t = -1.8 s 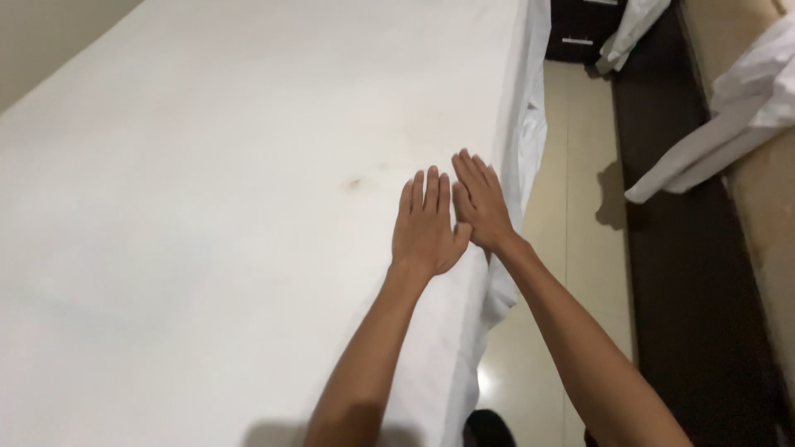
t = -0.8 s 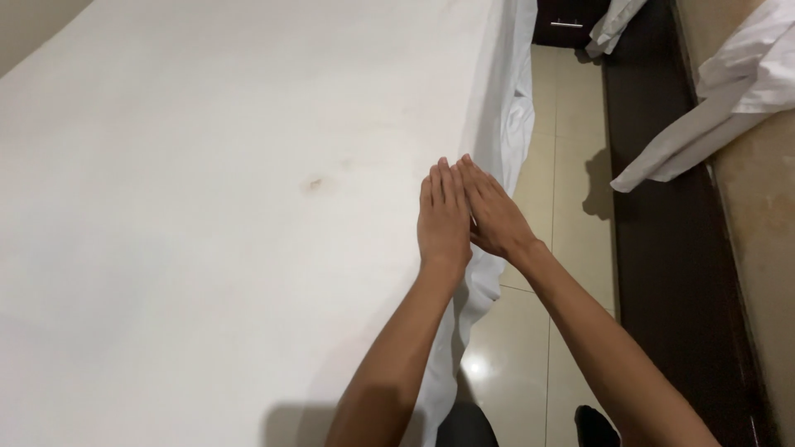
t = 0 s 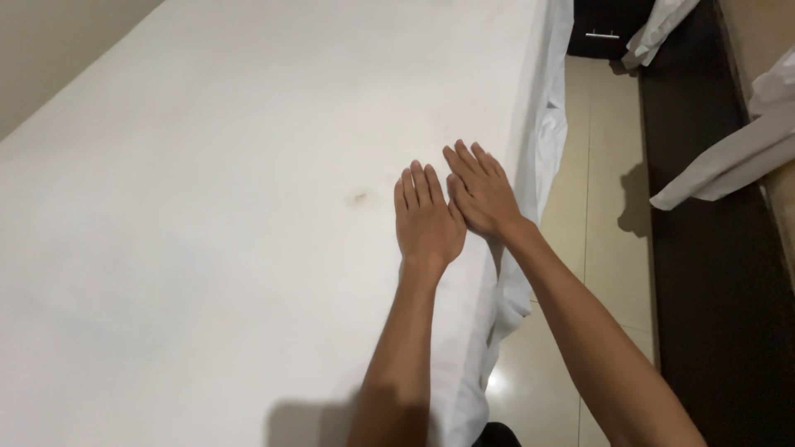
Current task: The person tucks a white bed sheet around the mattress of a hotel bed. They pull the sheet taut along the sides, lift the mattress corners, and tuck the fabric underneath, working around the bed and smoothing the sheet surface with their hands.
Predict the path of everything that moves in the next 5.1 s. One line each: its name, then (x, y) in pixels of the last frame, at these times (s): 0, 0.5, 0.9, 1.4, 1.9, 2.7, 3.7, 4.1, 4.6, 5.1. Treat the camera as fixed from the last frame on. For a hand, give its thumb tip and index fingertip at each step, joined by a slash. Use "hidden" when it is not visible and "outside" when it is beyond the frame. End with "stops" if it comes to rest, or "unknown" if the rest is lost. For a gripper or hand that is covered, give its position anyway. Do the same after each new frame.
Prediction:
white bed sheet: (301, 196) (301, 196) (301, 196) (301, 196) (301, 196) (301, 196) (301, 196) (290, 173) (288, 172) (283, 172)
left hand: (452, 198)/(424, 168) (481, 184)/(440, 151) (479, 154)/(439, 119) (455, 137)/(435, 112) (456, 131)/(435, 108) (452, 107)/(440, 79) (491, 102)/(458, 73) (492, 105)/(474, 89) (492, 96)/(476, 80) (472, 102)/(475, 89)
right hand: (453, 176)/(449, 149) (466, 145)/(475, 117) (469, 131)/(474, 102) (460, 132)/(463, 102) (453, 120)/(456, 90) (449, 90)/(461, 65) (495, 84)/(487, 67) (495, 80)/(482, 73) (483, 79)/(479, 77) (489, 80)/(477, 79)

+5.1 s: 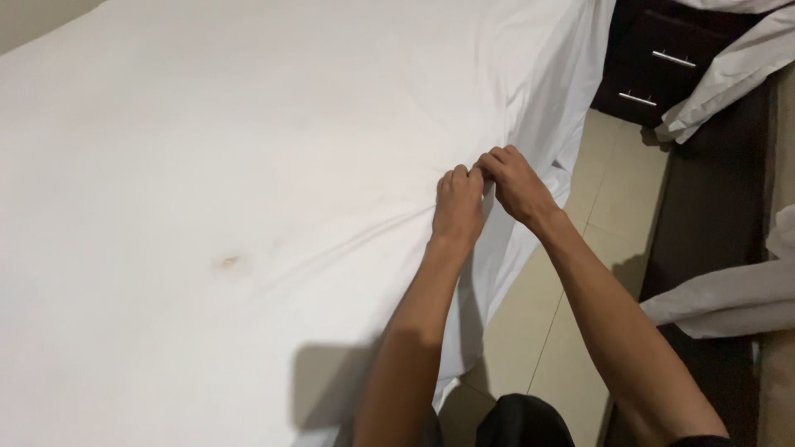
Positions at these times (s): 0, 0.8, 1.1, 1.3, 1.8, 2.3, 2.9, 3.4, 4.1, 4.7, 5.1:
white bed sheet: (246, 214) (244, 223) (219, 252) (209, 264) (154, 288) (130, 332) (120, 334) (65, 360) (145, 314) (67, 382) (21, 430)
left hand: (468, 197)/(476, 183) (466, 258)/(440, 189) (462, 285)/(438, 192) (447, 290)/(429, 203) (398, 384)/(371, 288) (327, 399)/(342, 380) (327, 428)/(346, 419) outside outside/(219, 441) outside outside
right hand: (496, 175)/(481, 170) (475, 226)/(457, 186) (469, 268)/(446, 205) (455, 302)/(433, 241) (423, 359)/(386, 307) (398, 354)/(393, 362) (413, 371)/(404, 379) (402, 378)/(404, 352) (298, 442)/(296, 363) outside/(300, 410) outside

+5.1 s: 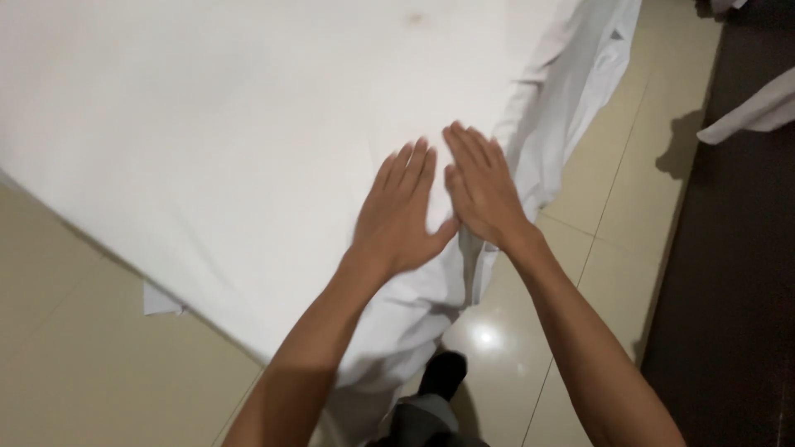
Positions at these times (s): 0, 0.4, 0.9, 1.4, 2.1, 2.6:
white bed sheet: (311, 112) (251, 147) (115, 160) (140, 166) (84, 254) (30, 314)
left hand: (454, 219)/(428, 150) (434, 272)/(413, 195) (314, 399)/(301, 304) (333, 393)/(326, 289) outside/(315, 371) outside/(239, 424)
right hand: (450, 172)/(448, 135) (440, 203)/(442, 165) (358, 286)/(381, 237) (345, 318)/(365, 267) (323, 426)/(345, 356) (299, 429)/(291, 406)

